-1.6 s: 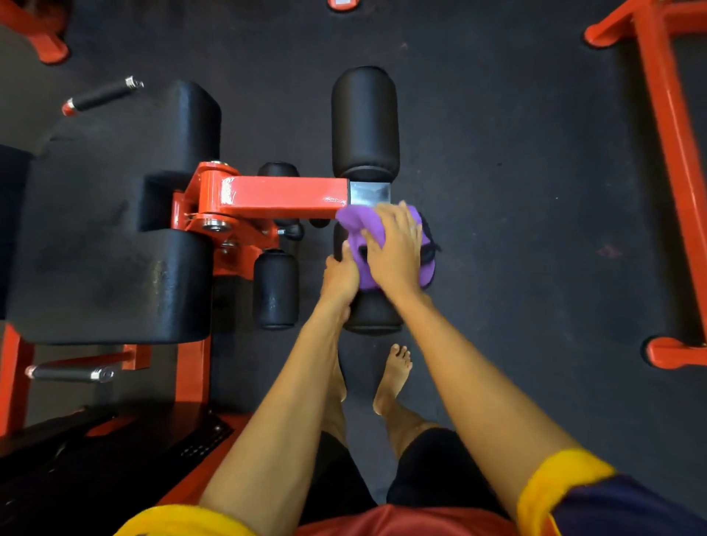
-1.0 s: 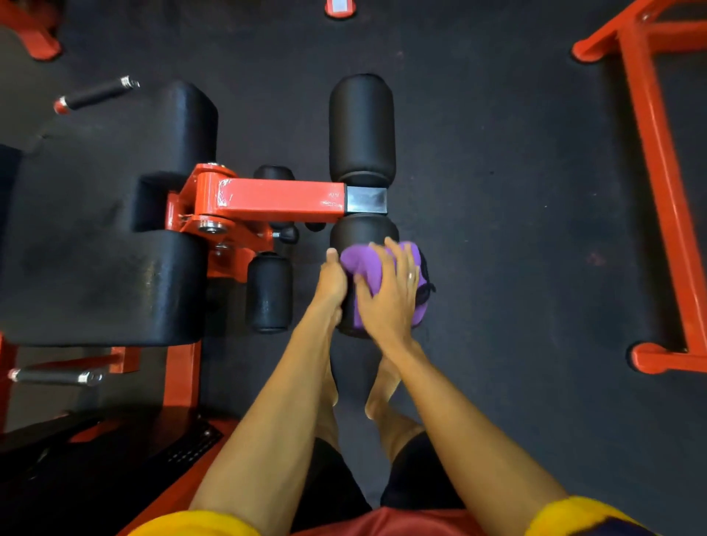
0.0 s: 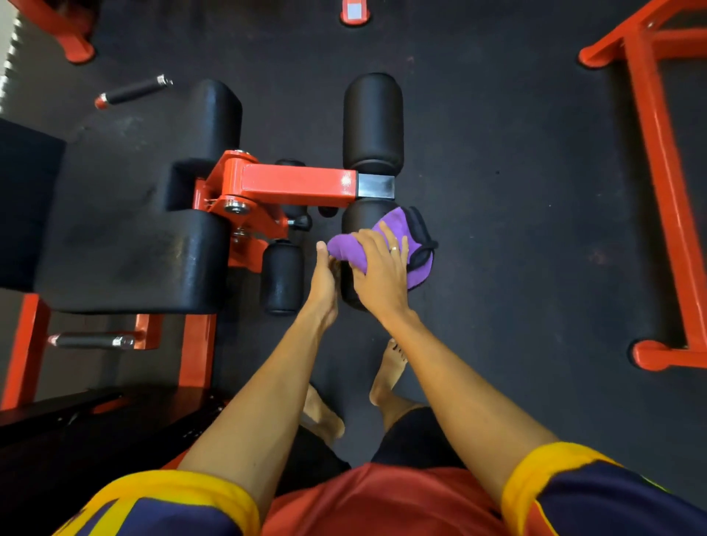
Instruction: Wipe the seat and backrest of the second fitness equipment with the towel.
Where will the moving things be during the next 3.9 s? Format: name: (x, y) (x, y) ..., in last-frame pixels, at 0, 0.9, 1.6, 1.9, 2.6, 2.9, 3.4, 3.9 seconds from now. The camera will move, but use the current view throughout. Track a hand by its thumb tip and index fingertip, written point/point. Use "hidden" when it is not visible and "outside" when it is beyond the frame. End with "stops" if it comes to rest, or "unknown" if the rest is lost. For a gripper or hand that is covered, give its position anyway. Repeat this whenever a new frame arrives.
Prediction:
purple towel with black trim: (389, 250) (275, 330) (287, 279) (287, 276) (289, 293) (293, 266) stops
left hand: (324, 246)/(358, 249) (265, 302)/(274, 314) (250, 279)/(266, 281) (249, 276)/(268, 275) (265, 270)/(269, 269) (270, 271)/(264, 268) (266, 263)/(266, 266) (265, 262)/(269, 266)
right hand: (361, 265)/(356, 237) (263, 356)/(291, 300) (294, 294)/(294, 272) (283, 307)/(285, 291) (274, 300)/(279, 283) (285, 259)/(291, 243) (283, 257)/(290, 241) (280, 261)/(287, 244)

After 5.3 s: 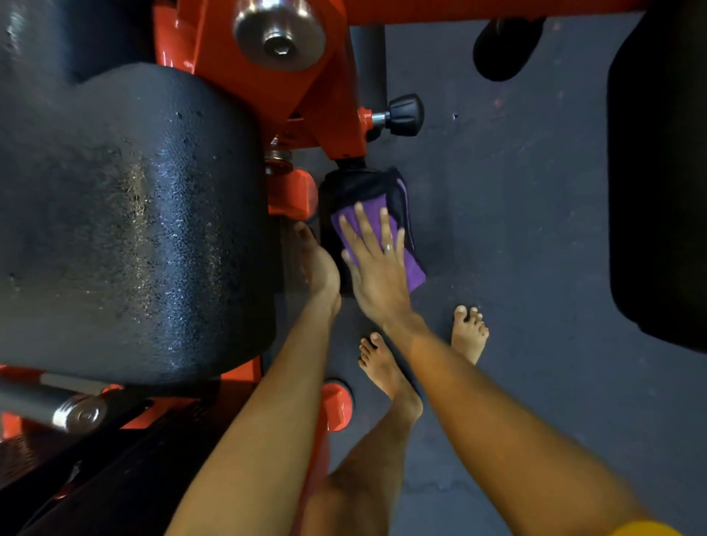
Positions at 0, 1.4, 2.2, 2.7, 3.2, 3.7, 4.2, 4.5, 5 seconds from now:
purple towel with black trim: (379, 232) (382, 269) (378, 215) (401, 237) (410, 306) (251, 294) (178, 226) (177, 243) (183, 214)
left hand: (302, 239)/(315, 236) (309, 216)/(336, 216) (318, 235)/(335, 227) (323, 244)/(332, 236) (312, 314)/(329, 299) (49, 309)/(62, 238) (85, 190)/(69, 116) (80, 195)/(67, 118) (86, 193)/(69, 118)
right hand: (351, 249)/(351, 214) (356, 296)/(346, 263) (342, 226)/(337, 189) (394, 235)/(396, 221) (405, 293)/(396, 279) (212, 242)/(253, 231) (107, 205)/(143, 97) (84, 205)/(151, 104) (95, 174)/(149, 77)

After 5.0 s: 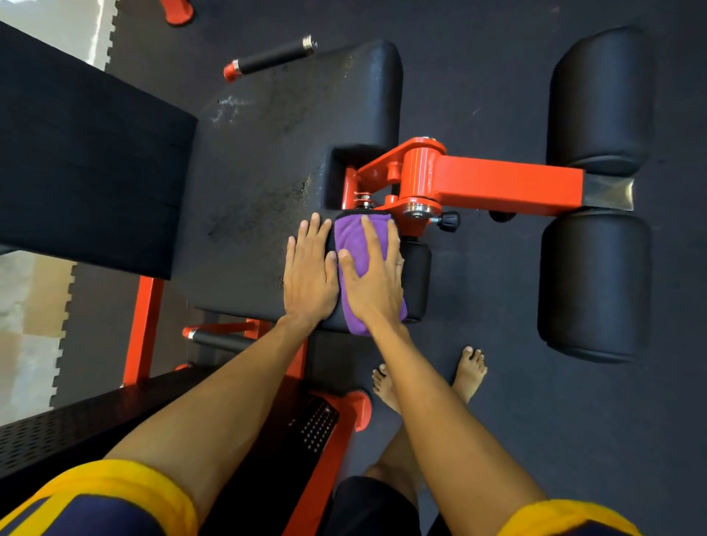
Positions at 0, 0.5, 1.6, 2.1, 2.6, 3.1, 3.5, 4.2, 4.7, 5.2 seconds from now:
purple towel with black trim: (368, 267) (376, 273) (366, 295) (354, 286) (349, 255) (346, 234) (342, 227) (325, 263) (316, 266) (328, 212)
left hand: (328, 252)/(324, 222) (327, 253)/(322, 222) (333, 258)/(325, 222) (297, 261)/(293, 233) (282, 271)/(277, 243) (281, 271)/(274, 242) (281, 271)/(275, 242) (258, 283)/(249, 261) (258, 276)/(246, 254) (272, 251)/(258, 222)
right hand: (344, 250)/(367, 218) (376, 245)/(396, 235) (343, 287)/(363, 252) (334, 286)/(338, 250) (323, 260)/(321, 223) (311, 237)/(320, 198) (309, 226)/(335, 186) (286, 284)/(289, 238) (279, 294)/(269, 251) (291, 222)/(291, 183)

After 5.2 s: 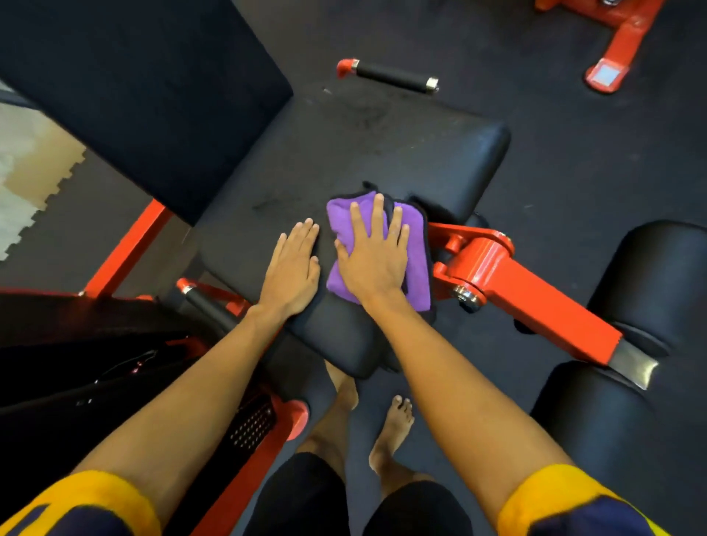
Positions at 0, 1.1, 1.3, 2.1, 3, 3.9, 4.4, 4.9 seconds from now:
purple towel with black trim: (379, 249) (388, 221) (409, 210) (424, 197) (449, 191) (568, 105) (448, 155) (458, 153)
left hand: (309, 257)/(310, 223) (350, 195)/(347, 167) (345, 198)/(351, 167) (373, 187)/(378, 153) (402, 154)/(405, 123) (407, 153)/(406, 125) (415, 140)/(402, 150) (408, 158)/(403, 129)
right hand: (341, 241)/(359, 205) (361, 205)/(374, 174) (389, 197)/(413, 159) (406, 186)/(434, 150) (485, 163)/(482, 164) (561, 92)/(578, 113) (453, 149)/(490, 149) (464, 158)/(475, 165)

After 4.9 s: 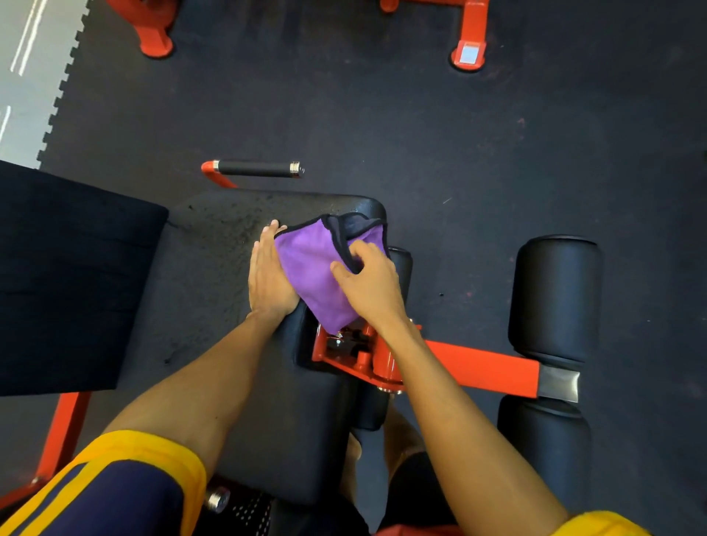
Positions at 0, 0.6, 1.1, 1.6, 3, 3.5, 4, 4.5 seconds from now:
purple towel with black trim: (330, 265) (346, 250) (359, 234) (371, 215) (338, 206) (321, 215) (322, 208) (288, 212)
left hand: (296, 259)/(281, 232) (289, 259)/(280, 228) (289, 258)/(280, 226) (290, 257)/(281, 225) (279, 256)/(264, 230) (266, 268)/(252, 245) (261, 274)/(244, 251) (258, 268)/(241, 249)
right hand: (338, 267)/(350, 272) (300, 268)/(337, 224) (328, 231)/(357, 202) (367, 182)/(368, 191) (302, 198)/(316, 186) (285, 214)/(293, 183) (296, 205)/(308, 178) (265, 217)/(261, 193)

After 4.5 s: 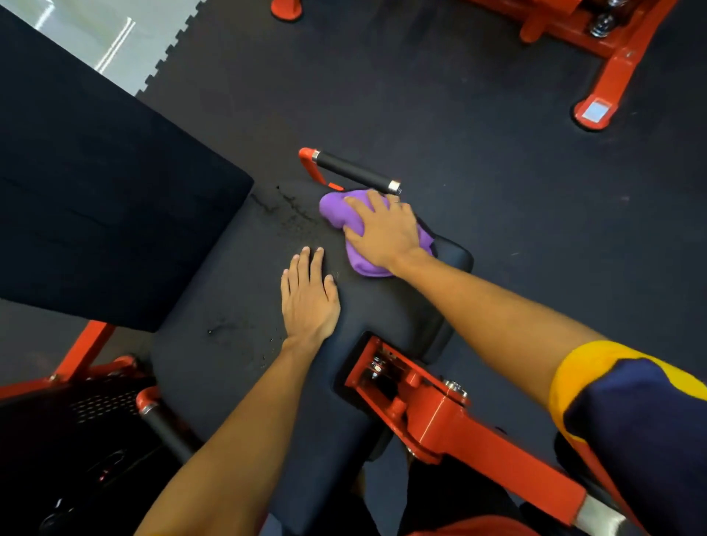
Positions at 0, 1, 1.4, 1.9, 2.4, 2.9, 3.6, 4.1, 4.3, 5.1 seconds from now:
purple towel with black trim: (373, 231) (358, 210) (377, 221) (358, 223) (358, 228) (344, 254) (281, 322) (255, 336) (281, 358) (243, 336)
left hand: (326, 277)/(315, 250) (319, 254)/(304, 228) (318, 255)/(304, 226) (312, 255)/(298, 231) (295, 267)/(279, 246) (263, 322)/(243, 302) (232, 387)/(204, 372) (230, 389)/(207, 374) (233, 390)/(206, 374) (228, 423)/(200, 450)
right hand: (350, 229)/(353, 202) (328, 190)/(343, 184) (350, 214)/(366, 190) (336, 227)/(332, 195) (335, 231)/(339, 199) (322, 263)/(320, 234) (252, 345)/(241, 310) (226, 356)/(222, 323) (266, 383)/(250, 350) (228, 362)/(205, 334)

